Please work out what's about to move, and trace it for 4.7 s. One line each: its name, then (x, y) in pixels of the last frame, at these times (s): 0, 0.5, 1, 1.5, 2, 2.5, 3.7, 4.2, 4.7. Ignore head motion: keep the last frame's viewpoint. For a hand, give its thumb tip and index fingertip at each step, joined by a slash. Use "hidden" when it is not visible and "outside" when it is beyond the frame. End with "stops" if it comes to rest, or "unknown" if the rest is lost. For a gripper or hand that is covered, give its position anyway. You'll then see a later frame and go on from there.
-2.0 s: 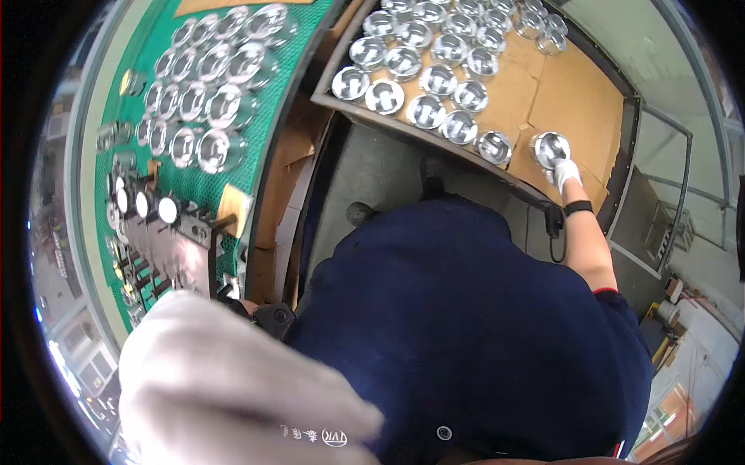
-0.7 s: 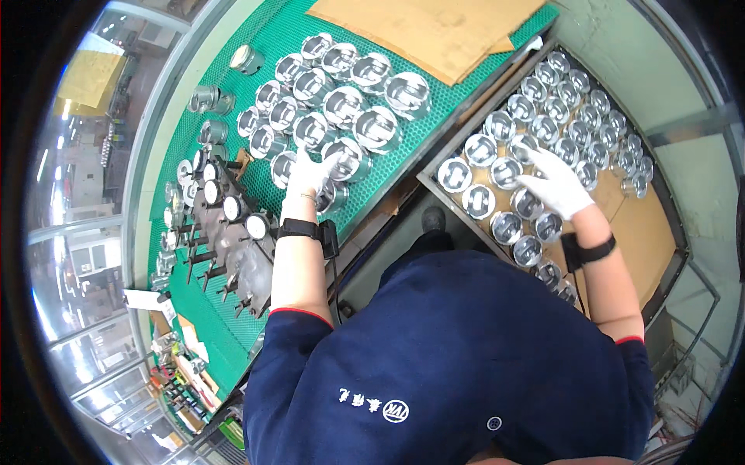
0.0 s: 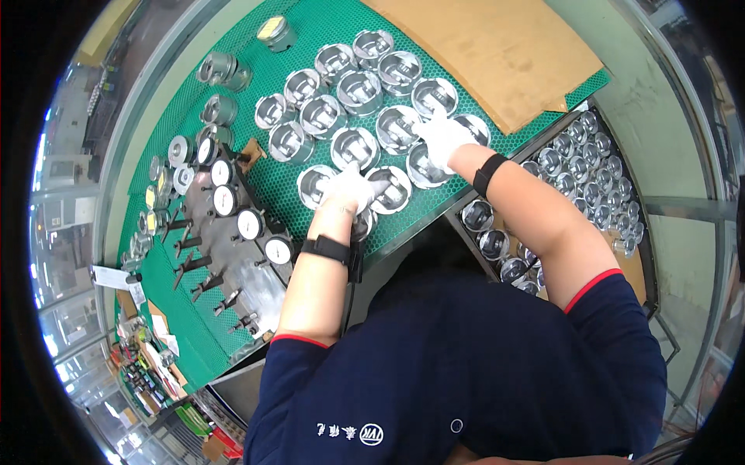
bunch of four silver pistons: (432, 130) (496, 172) (607, 304) (602, 258) stops
bunch of four silver pistons: (353, 186) (353, 182) (341, 198) (531, 282) (581, 304) (564, 294) hidden hidden hidden
bunch of four silver pistons: (367, 69) (367, 69) (367, 69) (367, 69) (367, 69) (367, 69) (367, 69) (374, 77) (413, 96)
left hand: (390, 185)/(352, 164) (386, 190)/(336, 160) (356, 186)/(330, 171) (519, 302)/(516, 265) (574, 320)/(578, 299) (557, 309)/(566, 294) (325, 121)/(296, 98) (327, 125)/(306, 105) (330, 126)/(300, 98)
right hand: (433, 146)/(417, 130) (491, 191)/(482, 165) (597, 314)/(604, 299) (591, 257)/(597, 250) (602, 316)/(607, 312) (555, 369)/(559, 366) (430, 112)/(411, 84) (370, 86)/(359, 75) (411, 110)/(399, 93)

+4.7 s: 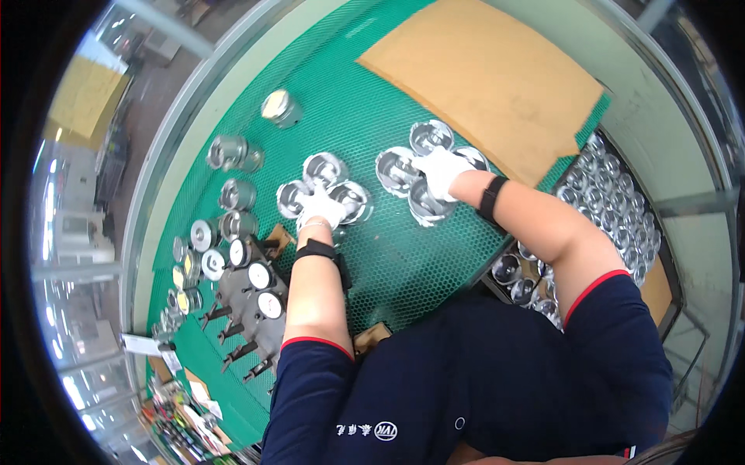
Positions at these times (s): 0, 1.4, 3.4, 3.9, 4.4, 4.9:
bunch of four silver pistons: (324, 198) (649, 334) (646, 279) stops
bunch of four silver pistons: (431, 170) (619, 364) (648, 359) (628, 365) hidden hidden
pair of silver pistons: hidden hidden hidden (616, 360) (615, 354) (606, 338)
silver piston: hidden hidden hidden (621, 380) (605, 379) (589, 375)
left hand: (352, 206)/(316, 178) (640, 341)/(649, 332) (642, 329)/(647, 323) (608, 366)/(615, 357) (609, 355)/(611, 350) (598, 338)/(603, 332)
right hand: (430, 184)/(415, 166) (609, 368)/(617, 360) (637, 325)/(642, 313) (620, 382)/(629, 374) (603, 381)/(602, 384) (591, 380)/(591, 372)

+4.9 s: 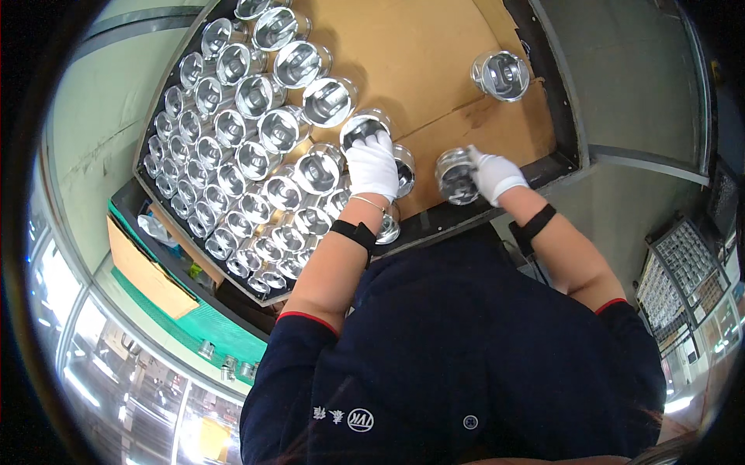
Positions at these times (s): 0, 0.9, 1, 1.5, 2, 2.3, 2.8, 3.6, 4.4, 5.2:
silver piston: (459, 177) (417, 209) stops
left hand: (382, 156)/(378, 138) (349, 260)/(334, 246) (349, 265)/(335, 253) (411, 316)/(402, 317) (391, 321)/(385, 322) (398, 331)/(393, 331) (387, 327)/(385, 327) (377, 341)/(381, 341) (367, 343)/(363, 340) (328, 327)/(324, 321)
right hand: (478, 168)/(472, 149) (450, 182)/(448, 156) (448, 186)/(443, 159) (411, 196)/(410, 185) (353, 232)/(347, 213) (334, 223)/(325, 204) (304, 251)/(296, 234) (264, 264)/(260, 253) (271, 284)/(261, 272) (360, 232)/(350, 199)

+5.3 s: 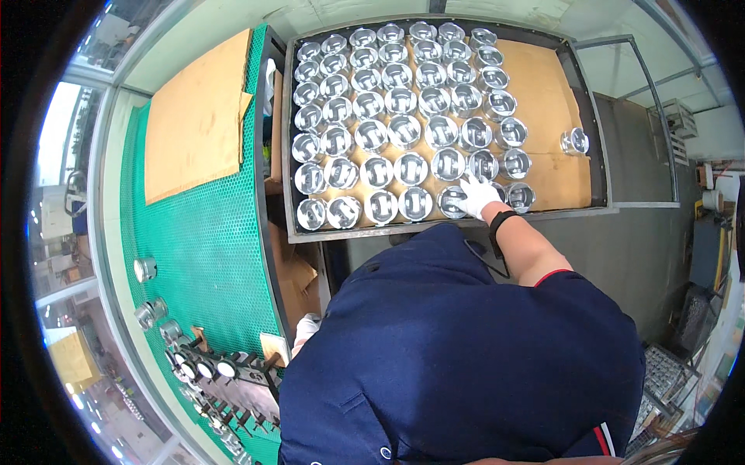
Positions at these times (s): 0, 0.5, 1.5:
left hand: (324, 323)/(318, 318) (325, 306)/(315, 304) (413, 321)/(389, 292)
right hand: (461, 199)/(465, 176) (494, 182)/(505, 166) (403, 276)/(396, 286)

